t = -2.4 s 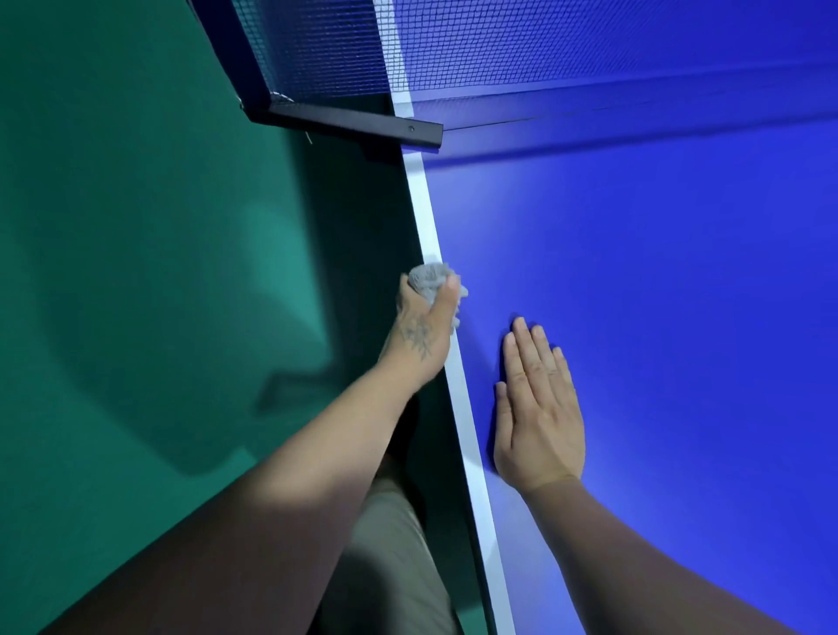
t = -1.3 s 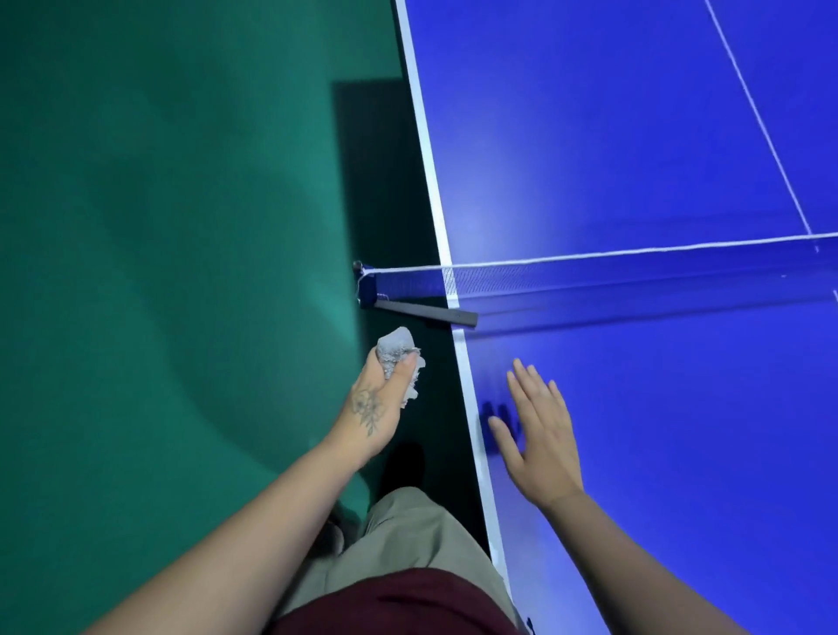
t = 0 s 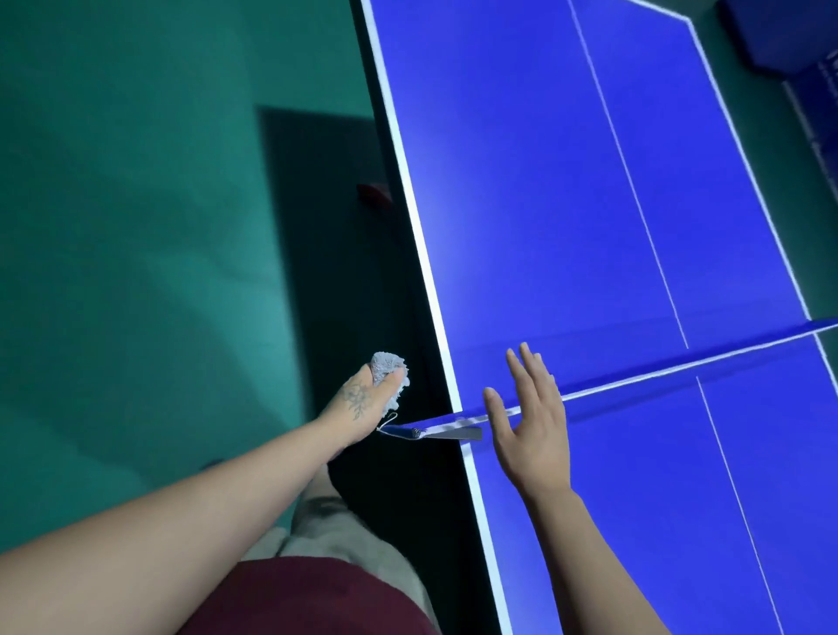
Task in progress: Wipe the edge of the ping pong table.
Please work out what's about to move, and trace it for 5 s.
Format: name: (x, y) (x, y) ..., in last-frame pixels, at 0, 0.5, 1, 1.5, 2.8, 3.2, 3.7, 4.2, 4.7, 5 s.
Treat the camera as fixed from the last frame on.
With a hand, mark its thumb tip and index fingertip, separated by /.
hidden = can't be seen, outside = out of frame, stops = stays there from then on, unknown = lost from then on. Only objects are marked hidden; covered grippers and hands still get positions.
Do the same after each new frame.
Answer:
small gray cloth: (388, 369) (427, 366) (437, 372) (414, 258) (403, 218) (389, 143) (395, 177) (376, 74) (380, 105) (367, 37)
left hand: (404, 367)/(400, 381) (437, 362)/(430, 376) (431, 356)/(444, 383) (427, 247)/(418, 269) (419, 200)/(408, 227) (397, 136)/(393, 155) (409, 159)/(397, 188) (385, 69)/(386, 86) (391, 90)/(385, 114) (379, 23)/(373, 51)
right hand: (491, 390)/(511, 353) (466, 318)/(471, 301) (451, 271)/(459, 251) (457, 258)/(454, 227) (456, 254)/(455, 227) (446, 239)/(449, 231) (411, 96)/(421, 81) (415, 99)/(425, 84) stops

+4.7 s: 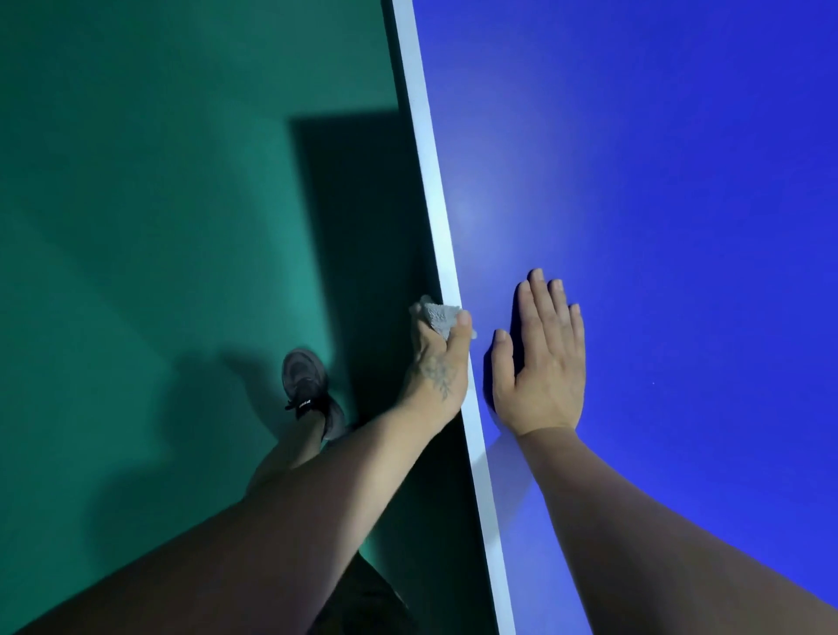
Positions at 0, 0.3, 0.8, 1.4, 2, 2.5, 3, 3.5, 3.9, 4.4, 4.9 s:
small gray cloth: (441, 318) (416, 170) (438, 295) (407, 128) outside (390, 45) outside outside outside outside outside
left hand: (463, 306)/(452, 315) (440, 155)/(430, 178) (462, 290)/(422, 282) (426, 108)/(420, 150) outside/(403, 25) (408, 22)/(407, 66) outside outside outside outside outside
right hand: (513, 329)/(534, 284) (513, 329)/(534, 282) (512, 325)/(532, 284) outside outside outside outside outside outside outside outside

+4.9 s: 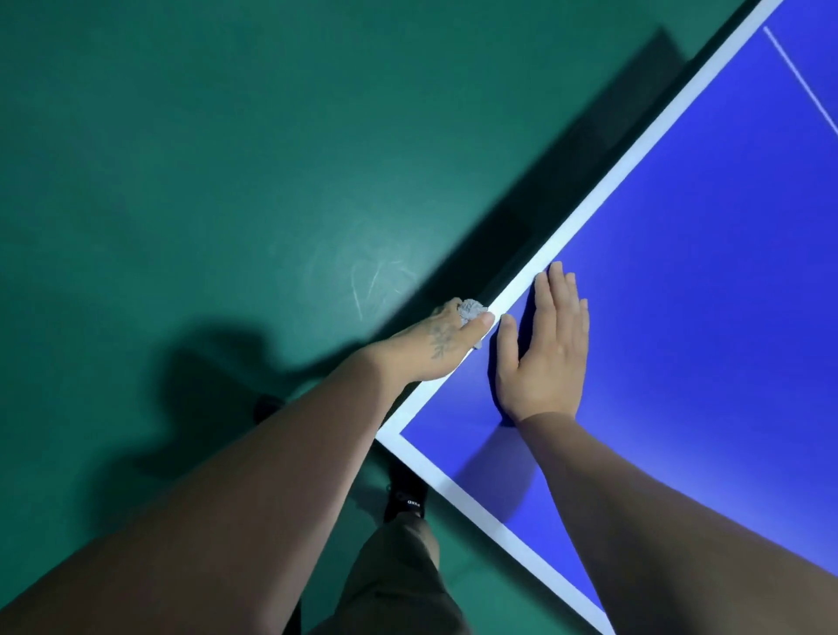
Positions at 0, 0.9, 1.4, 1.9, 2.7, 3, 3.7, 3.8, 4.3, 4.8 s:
small gray cloth: (471, 313) (476, 299) (442, 336) (517, 252) (571, 191) (517, 254) (566, 198) (577, 188) (705, 43) (695, 55)
left hand: (492, 313)/(473, 339) (500, 296)/(480, 295) (456, 341)/(442, 309) (546, 254)/(512, 239) (608, 182)/(566, 183) (542, 254)/(513, 235) (594, 191)/(554, 187) (610, 177)/(564, 175) (727, 40)/(706, 69) (730, 48)/(705, 83)
right hand: (517, 315)/(553, 274) (524, 311)/(568, 278) (540, 306)/(595, 287) (539, 309)/(596, 287) (539, 306)/(586, 292) (648, 171)/(684, 167) (713, 121)/(747, 124) (712, 124)/(747, 125) (710, 128)/(745, 128) (704, 132)/(740, 130)

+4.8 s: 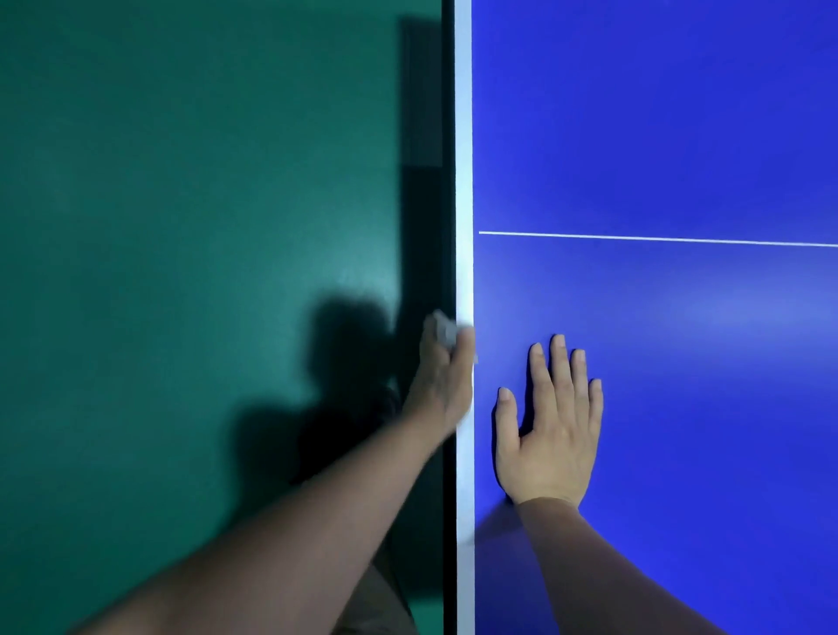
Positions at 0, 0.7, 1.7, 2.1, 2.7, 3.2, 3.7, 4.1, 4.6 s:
small gray cloth: (445, 331) (448, 315) (441, 111) (439, 130) outside (442, 40) (448, 12) outside outside
left hand: (470, 325)/(477, 328) (481, 299)/(455, 304) (469, 85)/(460, 130) (464, 101)/(452, 126) outside/(456, 9) (466, 4)/(448, 50) outside/(433, 13) outside outside
right hand: (514, 390)/(545, 347) (514, 389)/(545, 350) (509, 41)/(536, 12) (507, 45)/(536, 12) (508, 47)/(539, 8) (508, 53)/(536, 16) outside outside outside

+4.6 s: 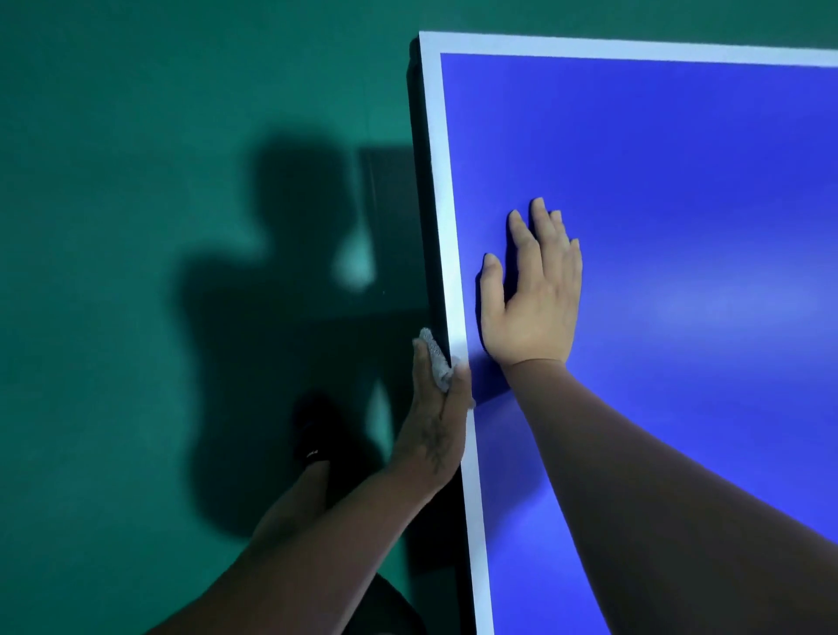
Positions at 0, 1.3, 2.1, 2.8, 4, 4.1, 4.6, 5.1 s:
small gray cloth: (437, 363) (412, 126) (445, 17) (485, 38) (642, 60) (618, 61) (649, 63) (592, 51)
left hand: (467, 361)/(420, 334) (439, 100)/(430, 148) (464, 20)/(443, 50) (512, 3)/(491, 55) (673, 45)/(636, 86) (658, 40)/(603, 78) (692, 44)/(641, 80) (617, 43)/(590, 60)
right hand: (500, 254)/(522, 213) (499, 255)/(521, 216) (605, 60)/(660, 70) (616, 77)/(669, 80) (616, 79)/(664, 87) (614, 80)/(662, 89) (611, 82)/(660, 92) (616, 77)/(661, 90)

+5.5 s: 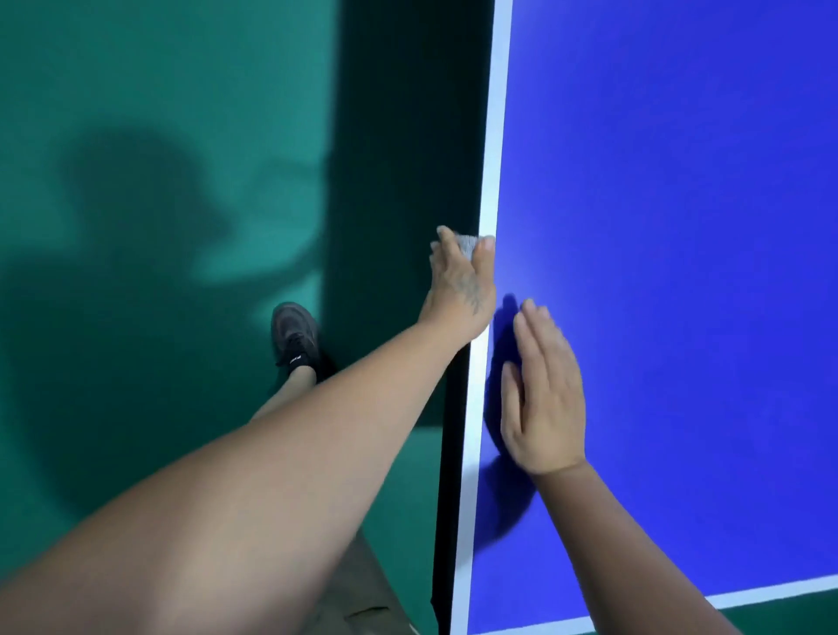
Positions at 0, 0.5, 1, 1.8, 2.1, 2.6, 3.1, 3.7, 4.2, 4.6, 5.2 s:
small gray cloth: (466, 246) (462, 273) (471, 66) outside (474, 94) outside outside outside outside outside outside
left hand: (484, 237)/(442, 230) (487, 269)/(441, 245) (494, 37)/(453, 56) outside (501, 75)/(457, 86) outside outside outside outside outside outside
right hand: (517, 361)/(525, 314) (549, 95)/(574, 52) (552, 103)/(577, 56) (549, 106)/(569, 65) (548, 110)/(570, 65) (546, 67)/(563, 32) outside outside outside outside outside

